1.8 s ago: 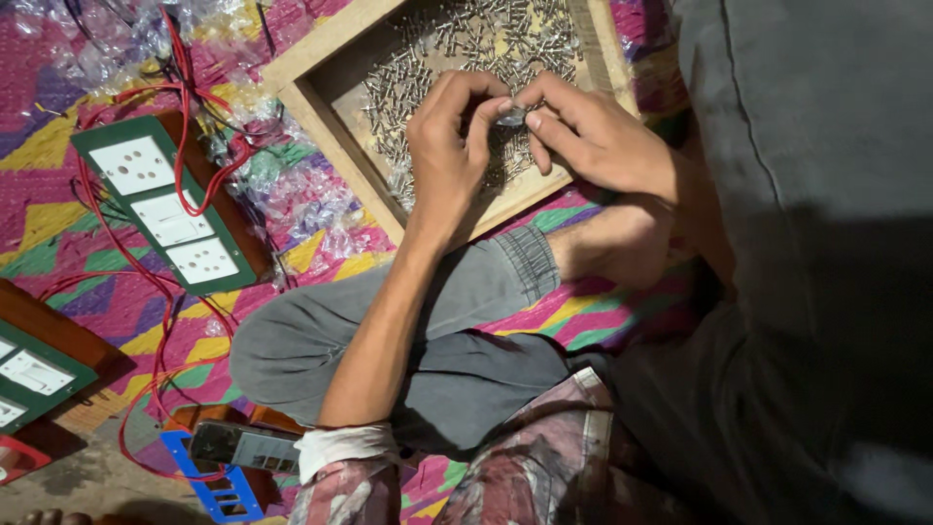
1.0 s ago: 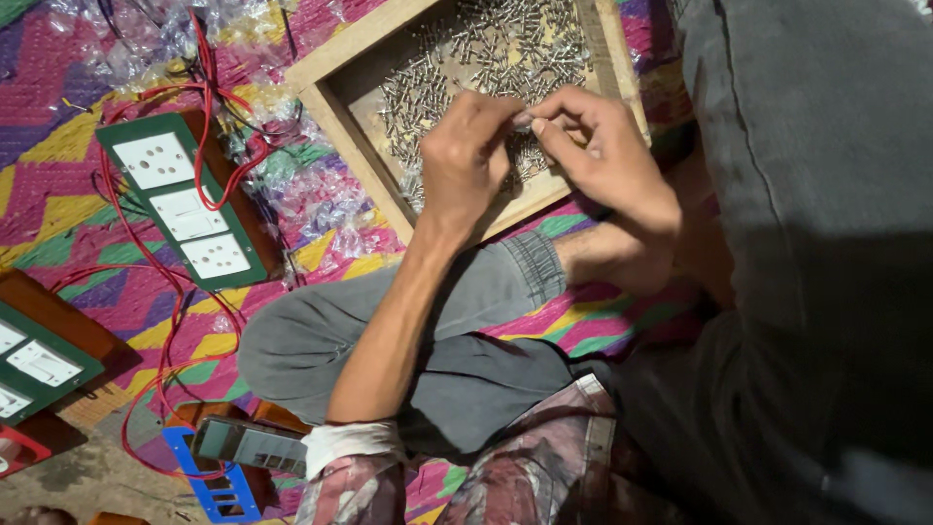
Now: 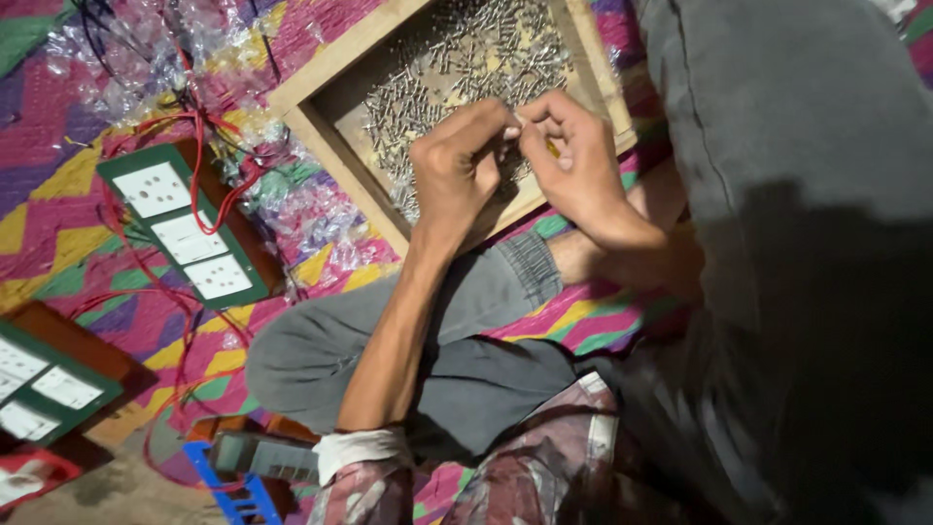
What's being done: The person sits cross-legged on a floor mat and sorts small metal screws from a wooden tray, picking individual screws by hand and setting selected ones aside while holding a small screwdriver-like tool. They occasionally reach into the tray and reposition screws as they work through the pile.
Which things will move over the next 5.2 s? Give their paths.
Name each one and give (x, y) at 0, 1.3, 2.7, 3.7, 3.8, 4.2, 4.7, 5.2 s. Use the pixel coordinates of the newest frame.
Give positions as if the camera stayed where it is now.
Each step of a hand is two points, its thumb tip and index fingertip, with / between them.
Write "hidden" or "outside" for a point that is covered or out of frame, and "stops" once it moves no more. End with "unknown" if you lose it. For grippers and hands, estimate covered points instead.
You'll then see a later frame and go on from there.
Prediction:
small yellow-handled screwdriver: (548, 144) (560, 122) (555, 107) (539, 108) (534, 112) (550, 110) (570, 108) (590, 105)
small clear plastic screw packet: (515, 124) (497, 120) (502, 116) (494, 112) (485, 113) hidden hidden hidden
left hand: (490, 136)/(508, 118) (481, 120)/(480, 110) (484, 113)/(485, 108) (488, 114)/(486, 110) (479, 113)/(476, 110) (440, 104)/(437, 112) (457, 110)/(455, 123) (429, 104)/(415, 79)
right hand: (523, 126)/(518, 125) (516, 127)/(512, 106) (516, 115)/(510, 107) outside outside outside outside (561, 107)/(548, 90)

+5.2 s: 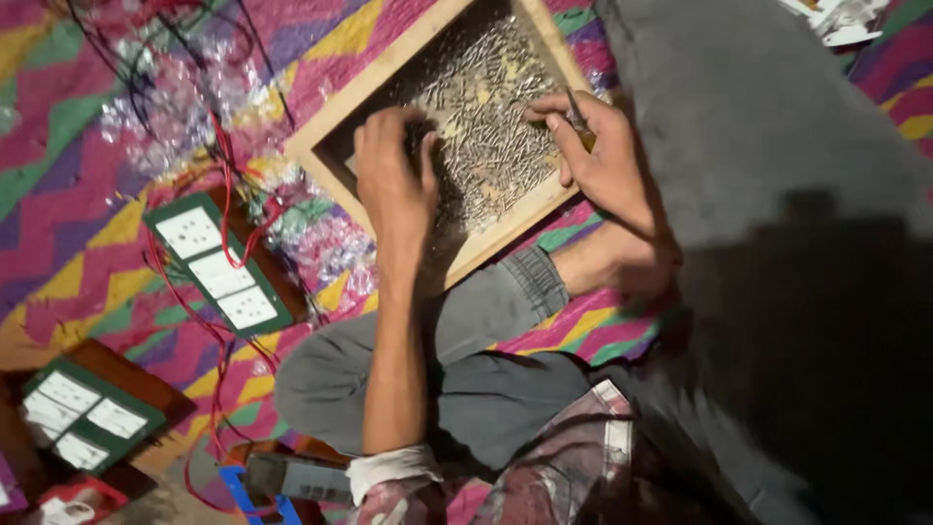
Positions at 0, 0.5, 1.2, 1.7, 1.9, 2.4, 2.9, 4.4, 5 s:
small yellow-handled screwdriver: (580, 125) hidden hidden (536, 137) (534, 136) (529, 134) (527, 100) (522, 129) (511, 147)
small clear plastic screw packet: hidden hidden hidden hidden hidden (490, 158) (482, 132) (473, 136) (481, 142)
left hand: (429, 137)/(415, 116) (416, 155)/(403, 120) (374, 111)/(383, 116) (398, 107)/(408, 118) (352, 121)/(366, 127) (434, 111)/(426, 113) (466, 133)/(467, 126) (459, 132)/(462, 126) (470, 149)/(471, 133)
right hand: (553, 129)/(539, 115) (507, 142)/(505, 104) (470, 225)/(466, 203) (499, 134)/(488, 117) (474, 198)/(462, 171) (493, 153)/(495, 150) (514, 109)/(487, 108) (484, 136)/(475, 124) (498, 148)/(510, 134)

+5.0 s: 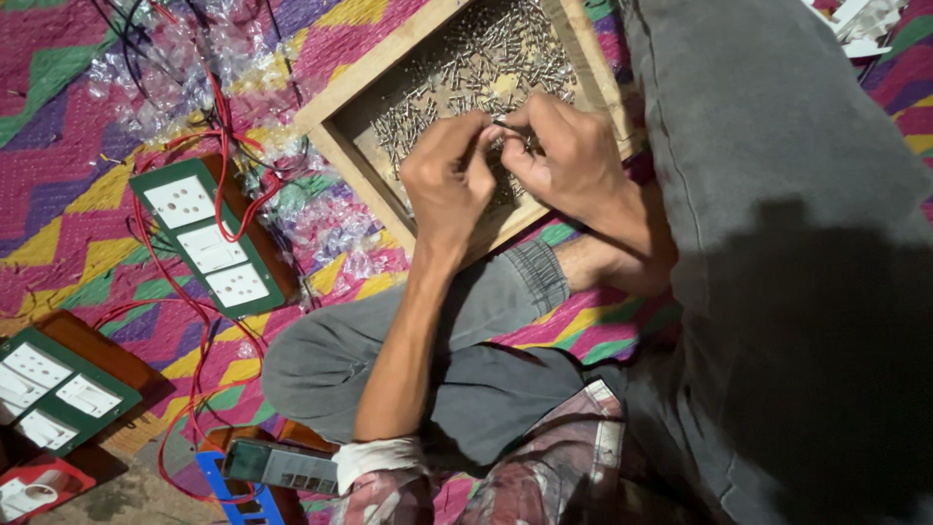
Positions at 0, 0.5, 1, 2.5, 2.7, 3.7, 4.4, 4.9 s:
small yellow-handled screwdriver: (522, 136) (559, 83) (595, 52) hidden hidden (493, 132) (537, 98) (537, 93)
small clear plastic screw packet: (493, 128) (517, 122) (498, 123) hidden hidden hidden hidden hidden
small clear plastic screw packet: hidden hidden hidden (426, 222) (434, 210) (472, 115) (494, 99) (498, 109)
left hand: (480, 135)/(483, 118) (504, 139)/(509, 138) (484, 132)/(493, 119) (298, 92)/(271, 94) (308, 90)/(287, 94) (457, 110)/(444, 92) (483, 110)/(477, 105) (487, 118)/(481, 109)
right hand: (509, 136)/(522, 123) (552, 77)/(564, 68) (574, 59)/(570, 27) (436, 236)/(422, 202) (447, 223)/(445, 203) (493, 142)/(487, 125) (510, 101)/(513, 88) (509, 108)/(511, 101)

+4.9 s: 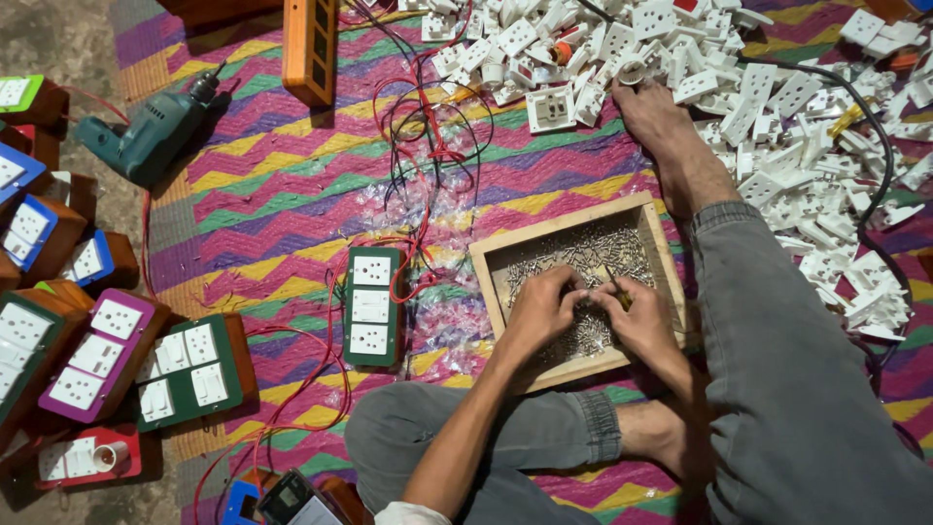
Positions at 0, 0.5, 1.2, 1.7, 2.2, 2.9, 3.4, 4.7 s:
small yellow-handled screwdriver: (620, 292) (611, 300) (612, 309) (614, 315) (618, 308) (623, 297) hidden (620, 304)
small clear plastic screw packet: (589, 292) (589, 287) (577, 287) (585, 295) (588, 319) (583, 288) (562, 311) (570, 300)
left hand: (581, 294)/(578, 287) (587, 294)/(588, 286) (566, 289)/(567, 283) (560, 299)/(578, 279) (574, 309)/(582, 307) (576, 294)/(578, 285) (560, 303)/(568, 295) (560, 296)/(556, 291)
right hand: (597, 294)/(599, 292) (596, 303)/(597, 289) (594, 305)/(585, 286) (591, 302)/(591, 298) (630, 259)/(632, 254) (592, 295)/(592, 293) (632, 273)/(633, 270) (611, 300)/(607, 285)

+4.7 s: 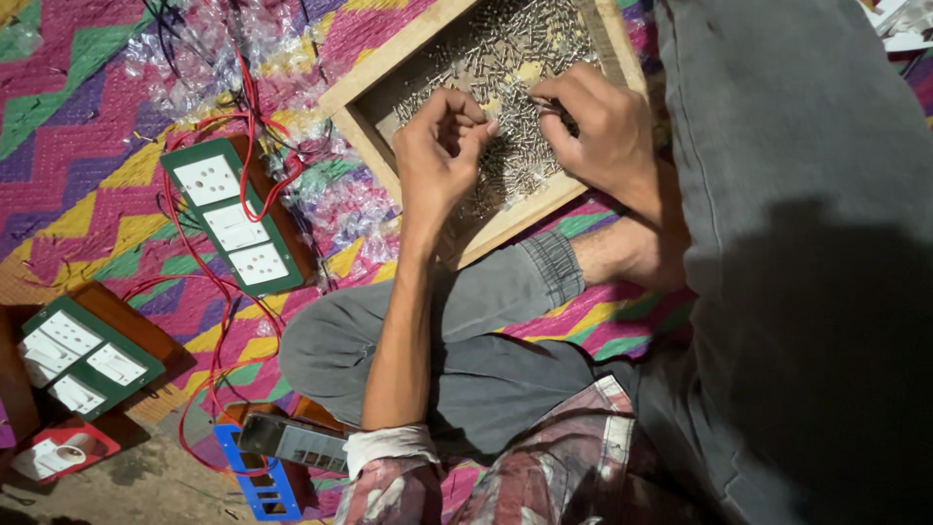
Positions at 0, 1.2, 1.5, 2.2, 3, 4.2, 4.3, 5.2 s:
small yellow-handled screwdriver: (558, 111) (545, 128) (541, 132) (545, 133) (549, 135) (577, 73) (602, 51) (556, 124)
small clear plastic screw packet: hidden hidden (496, 144) (503, 104) (507, 119) (499, 100) (490, 102) (499, 126)
left hand: (481, 122)/(473, 117) (340, 75)/(306, 71) (409, 77)/(398, 71) (478, 101)/(479, 96) (488, 122)/(493, 101) (481, 109)/(484, 96) (474, 108)/(477, 93) (488, 113)/(486, 105)
right hand: (547, 108)/(537, 89) (483, 198)/(479, 188) (502, 142)/(501, 133) (526, 110)/(506, 97) (517, 126)/(518, 122) (549, 64)/(553, 34) (572, 44)/(568, 16) (521, 122)/(516, 127)

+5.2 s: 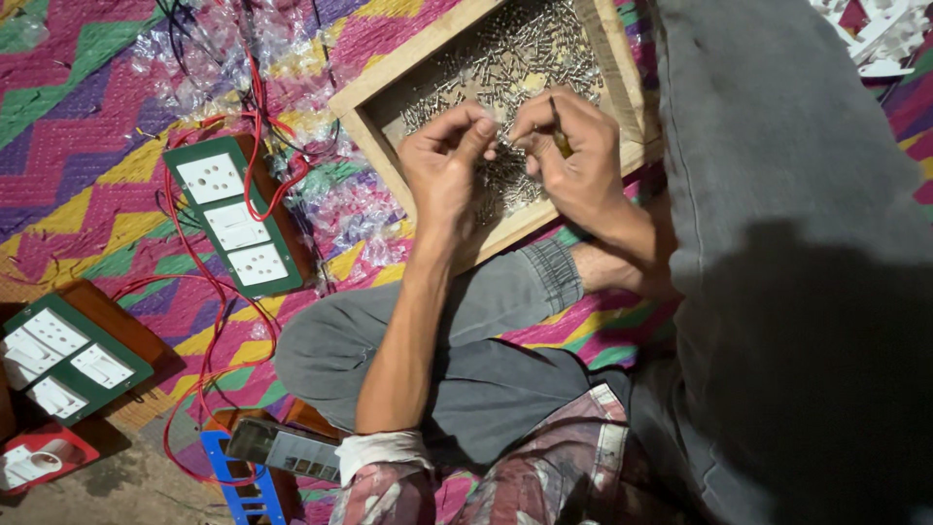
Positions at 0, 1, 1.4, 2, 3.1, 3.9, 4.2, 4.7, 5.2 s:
small yellow-handled screwdriver: (560, 134) (574, 124) (566, 126) (578, 111) hidden hidden (576, 101) (561, 118) (592, 90)
small clear plastic screw packet: (503, 134) (500, 115) (503, 131) (492, 130) hidden hidden hidden hidden hidden
small clear plastic screw packet: hidden hidden hidden hidden hidden hidden (519, 114) (513, 125) (500, 118)
left hand: (491, 122)/(489, 114) (486, 124)/(485, 115) (495, 131)/(486, 125) (482, 134)/(479, 120) (291, 102)/(248, 78) (391, 83)/(379, 72) (503, 123)/(493, 104) (500, 131)/(499, 123) (484, 121)/(483, 120)
right hand: (525, 131)/(521, 135) (538, 125)/(551, 118) (541, 118)/(547, 110) (544, 110)/(556, 105) (592, 69)/(595, 54) (475, 207)/(477, 191) (528, 120)/(538, 111) (519, 129)/(516, 122) (572, 77)/(568, 103)

